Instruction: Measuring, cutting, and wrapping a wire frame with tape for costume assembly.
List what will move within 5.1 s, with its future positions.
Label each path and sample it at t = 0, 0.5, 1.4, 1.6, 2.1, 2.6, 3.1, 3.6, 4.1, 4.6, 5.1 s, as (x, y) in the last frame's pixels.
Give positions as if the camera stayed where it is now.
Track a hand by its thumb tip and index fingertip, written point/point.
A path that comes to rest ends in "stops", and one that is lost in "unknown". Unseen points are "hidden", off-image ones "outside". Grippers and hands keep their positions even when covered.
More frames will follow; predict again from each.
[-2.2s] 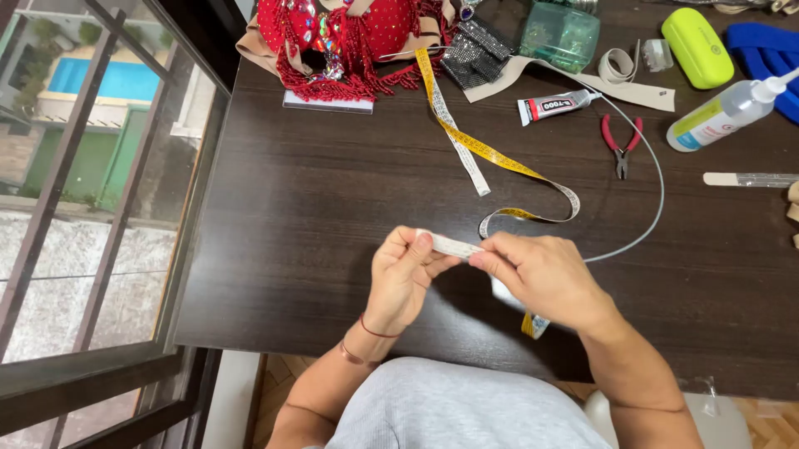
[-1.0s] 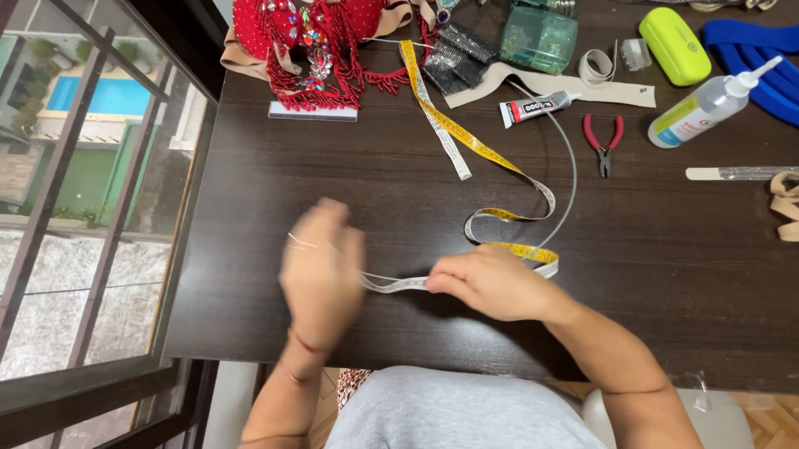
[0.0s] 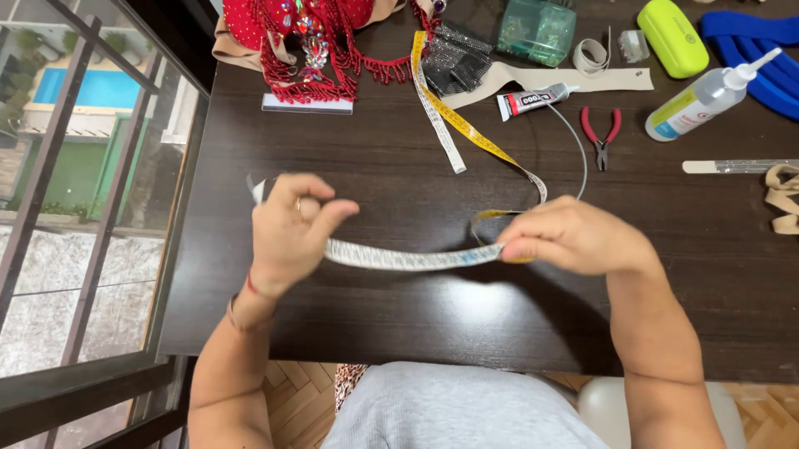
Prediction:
yellow and white measuring tape: (506, 215) (486, 217) (503, 205) (501, 208) (493, 209) (498, 197) (496, 200) (568, 236) (502, 187) (642, 319) (530, 275)
long curved metal wire: (499, 249) (452, 212) (433, 247) (431, 227) (436, 219) (432, 234) (428, 246) (426, 250) (427, 250) (425, 249) (425, 256)
left hand: (347, 199)/(323, 191) (307, 139)/(297, 139) (453, 205)/(432, 200) (439, 182)/(419, 177) (432, 174)/(412, 170) (447, 232)/(443, 230) (453, 246)/(440, 252) (437, 249)/(437, 253) (438, 250)/(439, 253) (435, 249)/(438, 251) (447, 253)/(441, 261)
right hand: (506, 253)/(500, 257) (456, 205)/(458, 214) (463, 250)/(467, 254) (486, 228)/(487, 234) (495, 217)/(491, 222) (468, 231)/(472, 237) (476, 249)/(470, 243) (631, 249)/(629, 252) (515, 221)/(522, 180) (746, 271)/(742, 230) (494, 236)/(504, 230)

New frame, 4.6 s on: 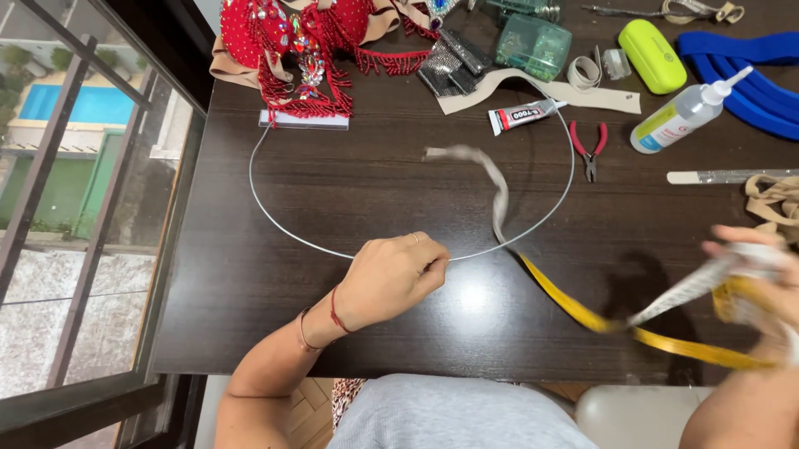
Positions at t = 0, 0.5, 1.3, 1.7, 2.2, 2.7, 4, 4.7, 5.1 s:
yellow and white measuring tape: (637, 327) (525, 286) (666, 136) (618, 58) (561, 110) stops
long curved metal wire: (424, 262) (425, 268) (428, 281) (433, 291) (432, 292) (432, 289) (432, 279) (433, 279) (438, 266)
red-handled pliers: (588, 151) (588, 151) (588, 151) (588, 151) (591, 143) (590, 134) (568, 289) (496, 304) (551, 270)
left hand: (435, 261)/(437, 264) (446, 265)/(440, 273) (447, 279)/(436, 287) (451, 291)/(438, 298) (452, 291)/(439, 297) (447, 289)/(436, 295) (452, 278)/(446, 278) (458, 278)/(449, 280) (458, 266)/(449, 268)
right hand: (733, 279)/(728, 238) (490, 248)/(499, 241) (712, 116)/(727, 104) (664, 64)/(681, 36) (611, 128)/(604, 135) (576, 155)/(586, 145) (564, 294)/(575, 238) (484, 308)/(474, 294) (531, 265)/(530, 251)

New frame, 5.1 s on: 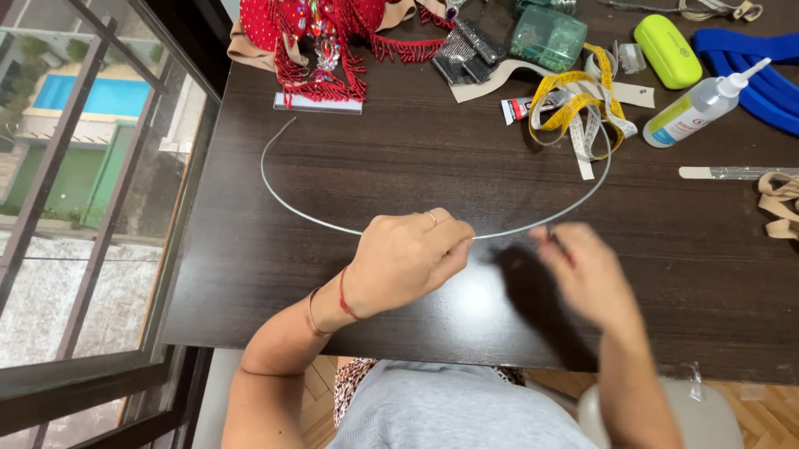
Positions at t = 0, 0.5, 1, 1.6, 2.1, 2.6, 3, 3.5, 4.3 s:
yellow and white measuring tape: (578, 105) (580, 89) (582, 63) (574, 97) stops
long curved metal wire: (449, 239) (438, 261) (420, 264) (448, 247) (487, 240) (494, 238) (495, 238) (495, 244) (518, 258)
red-handled pliers: (562, 249) (618, 110) (616, 71) (611, 90) (509, 240) (504, 246) (502, 247) (502, 254) (524, 264)
left hand: (470, 239)/(460, 242) (420, 251)/(431, 264) (408, 259)/(410, 266) (435, 243)/(443, 254) (479, 239)/(481, 245) (488, 237)/(489, 241) (485, 239)/(486, 242) (485, 247)/(486, 250) (507, 269)/(498, 269)
right hand: (540, 250)/(539, 237) (576, 130)/(616, 85) (565, 73)/(636, 51) (614, 97)/(623, 104) (497, 240)/(490, 227) (496, 245)/(488, 230) (495, 246)/(491, 239) (489, 249)/(491, 262) (503, 242)/(507, 256)

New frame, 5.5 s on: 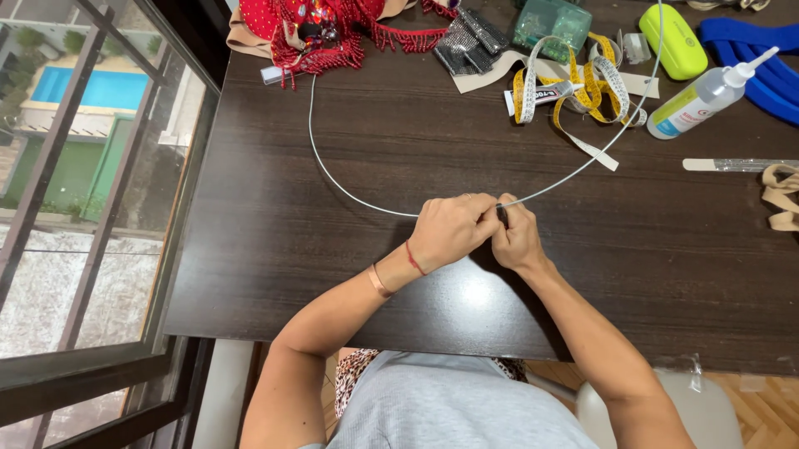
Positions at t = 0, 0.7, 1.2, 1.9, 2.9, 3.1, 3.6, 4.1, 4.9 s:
long curved metal wire: (498, 206) (503, 196) (512, 189) (496, 219) (493, 253) (492, 253) (495, 260) (496, 261) (500, 242)
red-handled pliers: (503, 216) (507, 204) (515, 193) (508, 217) (509, 251) (514, 248) (515, 257) (513, 258) (504, 240)
left hand: (491, 208)/(491, 210) (494, 202)/(490, 194) (505, 192)/(494, 188) (487, 230)/(485, 227) (485, 257)/(475, 258) (483, 258)/(480, 257) (483, 266)/(482, 265) (483, 267)/(485, 265) (533, 291)/(487, 242)
right hand: (492, 209)/(498, 224) (498, 191)/(502, 201) (510, 174)/(513, 191) (501, 205)/(501, 186) (495, 265)/(490, 265) (499, 266)/(494, 268) (501, 283)/(493, 285) (497, 291)/(495, 292) (478, 249)/(501, 247)

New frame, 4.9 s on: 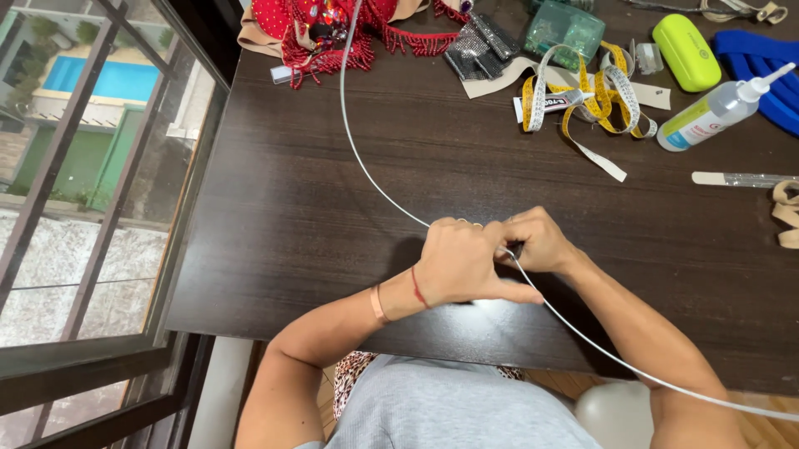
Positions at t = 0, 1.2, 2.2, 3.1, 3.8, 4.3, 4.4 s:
long curved metal wire: (506, 249) (497, 199) (489, 174) (495, 170) (490, 172) stops
red-handled pliers: (509, 247) (501, 196) (508, 189) hidden (516, 147) (592, 169) (598, 169)
left hand: (538, 302)/(494, 249) (511, 211)/(485, 192) (502, 192)/(500, 205) (488, 159)/(499, 170) (483, 162)/(493, 171) stops
right hand: (484, 256)/(506, 254) (470, 187)/(491, 197) (496, 201)/(486, 195) (493, 177)/(491, 147) (511, 152)/(517, 140) (588, 174)/(599, 169) (594, 172)/(604, 171)

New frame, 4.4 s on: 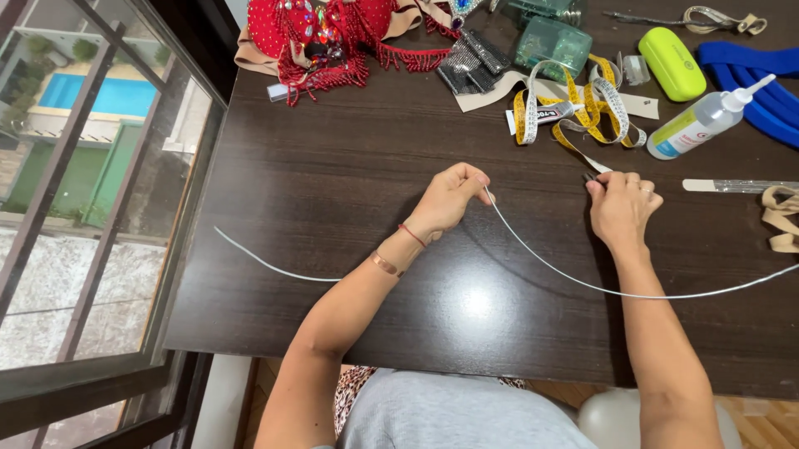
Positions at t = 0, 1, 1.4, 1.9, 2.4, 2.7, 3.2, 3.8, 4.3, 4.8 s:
long curved metal wire: (484, 188) (489, 179) (476, 188) (466, 181) (469, 182) (472, 191) (475, 202) (475, 204) (475, 210) (482, 214)
red-handled pliers: (593, 181) (615, 204) stops
left hand: (484, 177)/(486, 183) (484, 167)/(489, 173) (472, 179)/(480, 192) (460, 171)/(468, 179) (465, 172)/(467, 176) (470, 185)/(468, 192) (474, 197)/(469, 205) (473, 196)/(475, 204) (477, 200)/(474, 209) (482, 206)/(477, 215)
right hand: (589, 183)/(599, 182) (528, 222)/(516, 209) (511, 225)/(498, 211) (496, 199)/(489, 193) (475, 185)/(470, 218) (474, 189)/(491, 232) (473, 204)/(484, 243) (479, 214)/(492, 254) (475, 219)/(495, 257) (484, 230)/(507, 266)

